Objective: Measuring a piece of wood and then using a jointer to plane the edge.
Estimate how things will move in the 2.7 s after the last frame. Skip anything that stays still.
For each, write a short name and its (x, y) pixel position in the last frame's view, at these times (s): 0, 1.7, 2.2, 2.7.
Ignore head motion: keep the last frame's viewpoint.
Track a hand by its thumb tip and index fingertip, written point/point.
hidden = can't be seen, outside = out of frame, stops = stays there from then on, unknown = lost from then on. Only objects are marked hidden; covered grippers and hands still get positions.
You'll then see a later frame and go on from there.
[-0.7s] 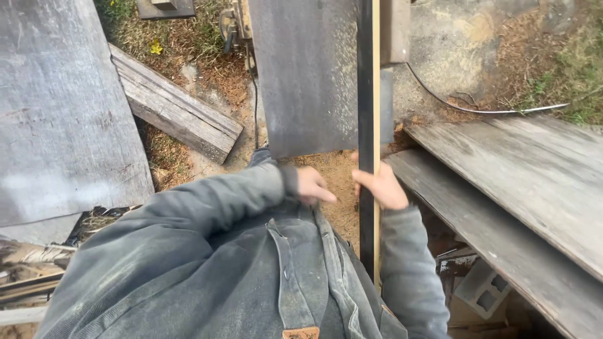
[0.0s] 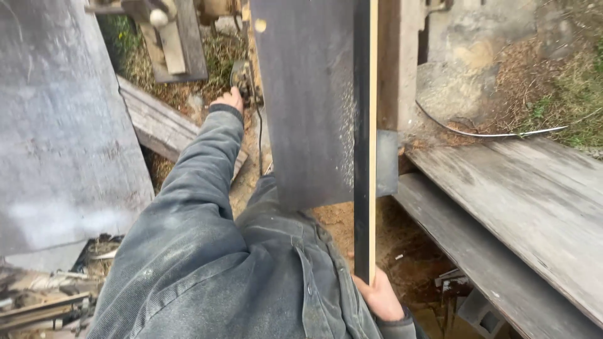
long wooden board with dark face: (366, 132) (359, 164) (360, 125) (347, 103)
left hand: (233, 96)/(232, 93) (368, 186)/(366, 179) (359, 247)/(365, 244) (332, 125)/(333, 126)
right hand: (352, 276)/(351, 256) outside/(376, 330) (377, 177)/(349, 175) (341, 261)/(348, 247)

